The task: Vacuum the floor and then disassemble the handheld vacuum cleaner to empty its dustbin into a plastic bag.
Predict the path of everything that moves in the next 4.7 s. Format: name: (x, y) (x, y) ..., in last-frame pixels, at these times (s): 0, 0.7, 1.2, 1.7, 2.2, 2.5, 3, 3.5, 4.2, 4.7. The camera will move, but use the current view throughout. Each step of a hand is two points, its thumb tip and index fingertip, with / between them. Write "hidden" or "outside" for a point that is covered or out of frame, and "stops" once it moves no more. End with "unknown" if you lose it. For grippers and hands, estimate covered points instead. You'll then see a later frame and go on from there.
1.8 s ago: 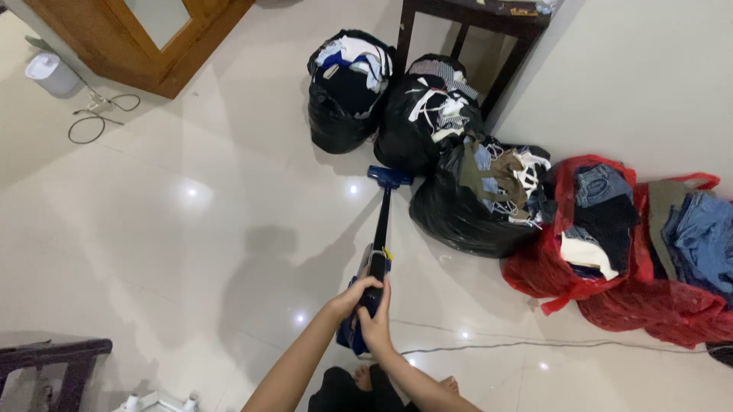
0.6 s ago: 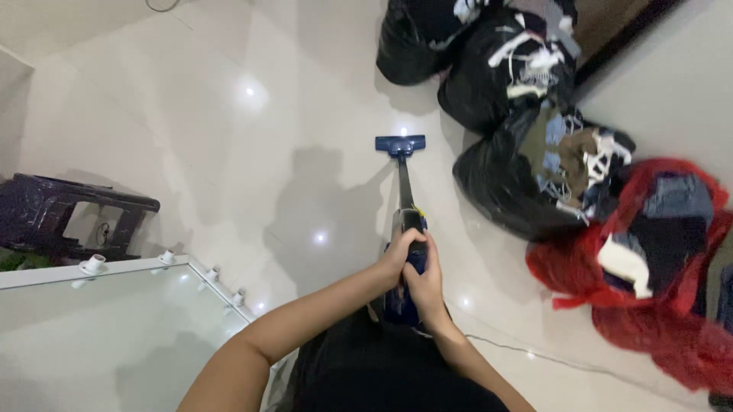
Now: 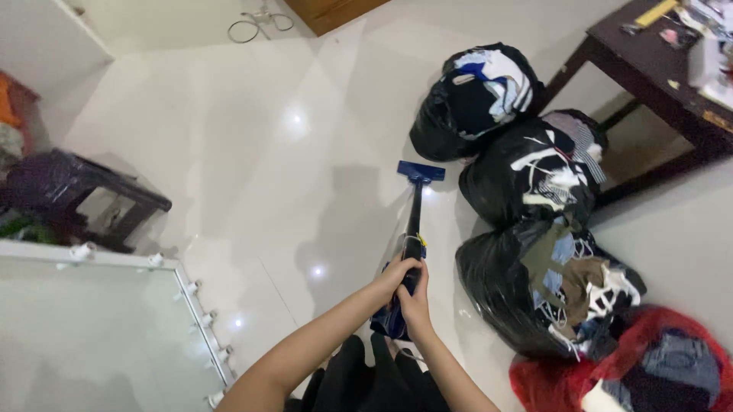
blue stick vacuum cleaner: (411, 252) (408, 295) (388, 371) (384, 326) (348, 242) (326, 189) (306, 137) (274, 106) (230, 74) (185, 43)
left hand: (418, 262)/(419, 258) (436, 301)/(443, 304) (423, 381)/(435, 380) (399, 338)/(411, 332) (363, 252)/(371, 249) (346, 198)/(353, 198) (325, 138)/(330, 142) (292, 102)/(296, 107) (248, 71)/(254, 76) (199, 35)/(209, 46)
right hand: (398, 285)/(420, 261) (425, 347)/(423, 300) outside/(411, 380) (415, 388)/(395, 338) (381, 277)/(352, 245) (367, 209)/(335, 189) (349, 135)/(315, 129) (317, 95)/(288, 101) (266, 53)/(235, 61) (217, 22)/(186, 26)

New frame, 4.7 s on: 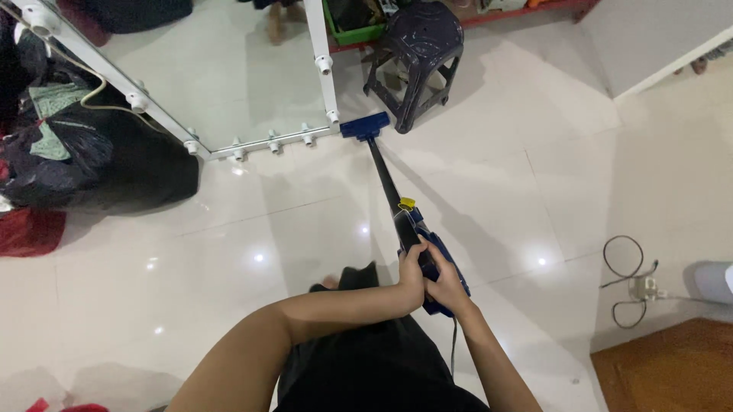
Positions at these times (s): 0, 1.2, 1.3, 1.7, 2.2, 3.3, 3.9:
blue stick vacuum cleaner: (410, 223) (537, 110) (543, 105) (534, 83) (480, 60) (394, 7) outside
left hand: (419, 245)/(420, 246) (557, 125)/(546, 134) (567, 121)/(555, 129) (557, 94)/(548, 105) (501, 71)/(496, 82) (409, 12)/(411, 25) outside
right hand: (417, 278)/(420, 235) (579, 146)/(560, 113) (590, 140)/(562, 111) (576, 114)/(556, 83) (520, 87)/(501, 57) (425, 15)/outside outside

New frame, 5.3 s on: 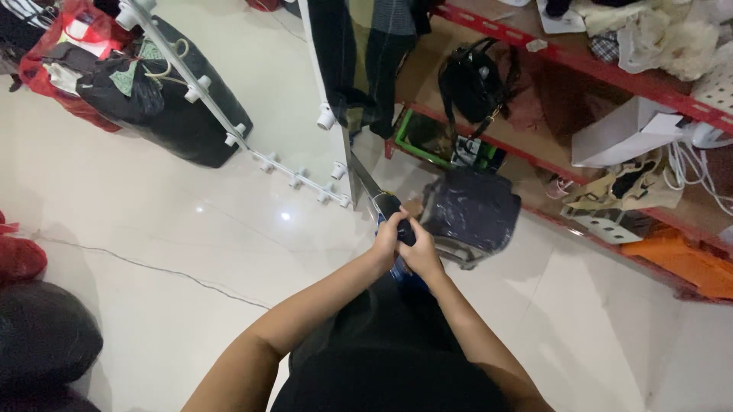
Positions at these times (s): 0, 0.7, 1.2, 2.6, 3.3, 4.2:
blue stick vacuum cleaner: (389, 208) (387, 207) (403, 214) (355, 158) (317, 114) (365, 125)
left hand: (403, 213)/(410, 219) (408, 209)/(413, 215) (427, 217)/(428, 222) (372, 171)/(371, 173) (329, 119)/(332, 125) (386, 134)/(388, 143)
right hand: (391, 240)/(400, 207) (398, 236)/(407, 206) (423, 244)/(422, 215) (369, 193)/(364, 160) (324, 133)/(319, 105) (384, 158)/(377, 124)

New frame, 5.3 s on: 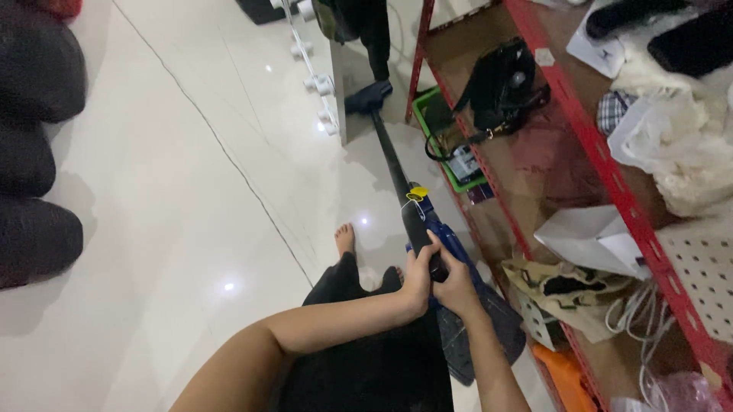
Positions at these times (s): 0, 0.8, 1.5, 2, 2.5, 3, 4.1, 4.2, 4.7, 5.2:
blue stick vacuum cleaner: (418, 220) (373, 173) (373, 162) (376, 184) (375, 200) (349, 202) (339, 138) (342, 140) (322, 178) (295, 162)
left hand: (430, 245)/(432, 247) (385, 197)/(386, 199) (392, 175)/(389, 180) (401, 201)/(401, 213) (401, 224)/(400, 238) (377, 233)/(372, 237) (352, 162)/(352, 166) (353, 163)/(354, 167) (327, 198)/(332, 202) (292, 185)/(295, 189)
right hand: (423, 275)/(430, 230) (371, 219)/(380, 180) (376, 193)/(389, 165) (373, 224)/(393, 205) (373, 244)/(396, 226) (345, 240)/(365, 233) (329, 169)/(354, 158) (327, 170)/(355, 158) (292, 210)/(334, 194) (256, 190)/(304, 182)

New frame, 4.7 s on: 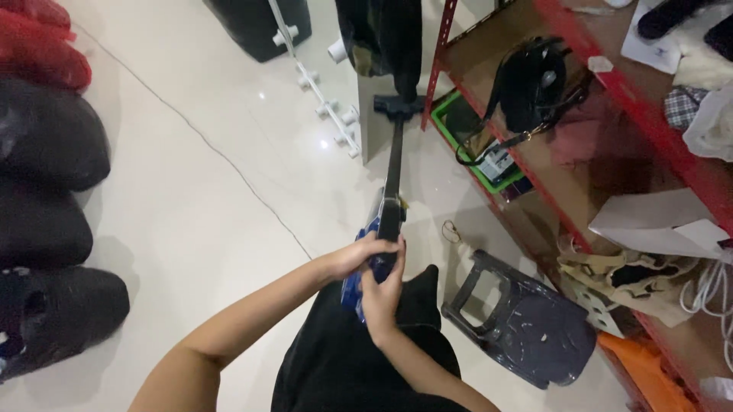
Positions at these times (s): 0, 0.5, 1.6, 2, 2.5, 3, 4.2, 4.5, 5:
blue stick vacuum cleaner: (384, 223) (352, 214) (385, 109) (380, 99) (382, 147) (391, 224) (431, 336) (449, 372) outside
left hand: (396, 243)/(398, 244) (357, 238)/(356, 239) (380, 121)/(389, 127) (356, 111)/(365, 109) (365, 164)/(377, 170) (395, 228)/(412, 243) (456, 340)/(477, 362) (475, 377)/(486, 396) outside
right hand: (363, 264)/(401, 236) (322, 252)/(365, 231) (371, 133)/(381, 104) (350, 120)/(362, 90) (360, 186)/(367, 148) (399, 272)/(404, 228) (456, 407)/(458, 347) outside/(479, 386) outside

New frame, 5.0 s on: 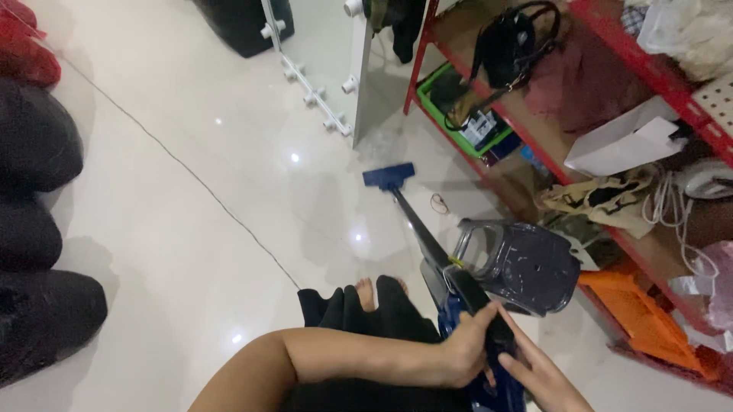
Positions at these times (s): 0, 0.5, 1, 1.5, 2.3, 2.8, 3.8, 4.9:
blue stick vacuum cleaner: (460, 293) (484, 305) (480, 296) (477, 292) (466, 277) (481, 278) (500, 261) (512, 267)
left hand: (491, 302)/(490, 316) (534, 317)/(524, 337) (517, 290)/(534, 316) (473, 253)/(494, 281) (446, 220)/(469, 242) (473, 240)/(493, 258) (488, 273)/(519, 225) (505, 236)/(522, 214)
right hand: (501, 352)/(502, 308) (544, 362)/(545, 333) (542, 346)/(532, 307) (493, 307)/(480, 261) (469, 268)/(452, 224) (467, 284)/(482, 241) (514, 261)/(546, 264) (396, 168)/(394, 169)

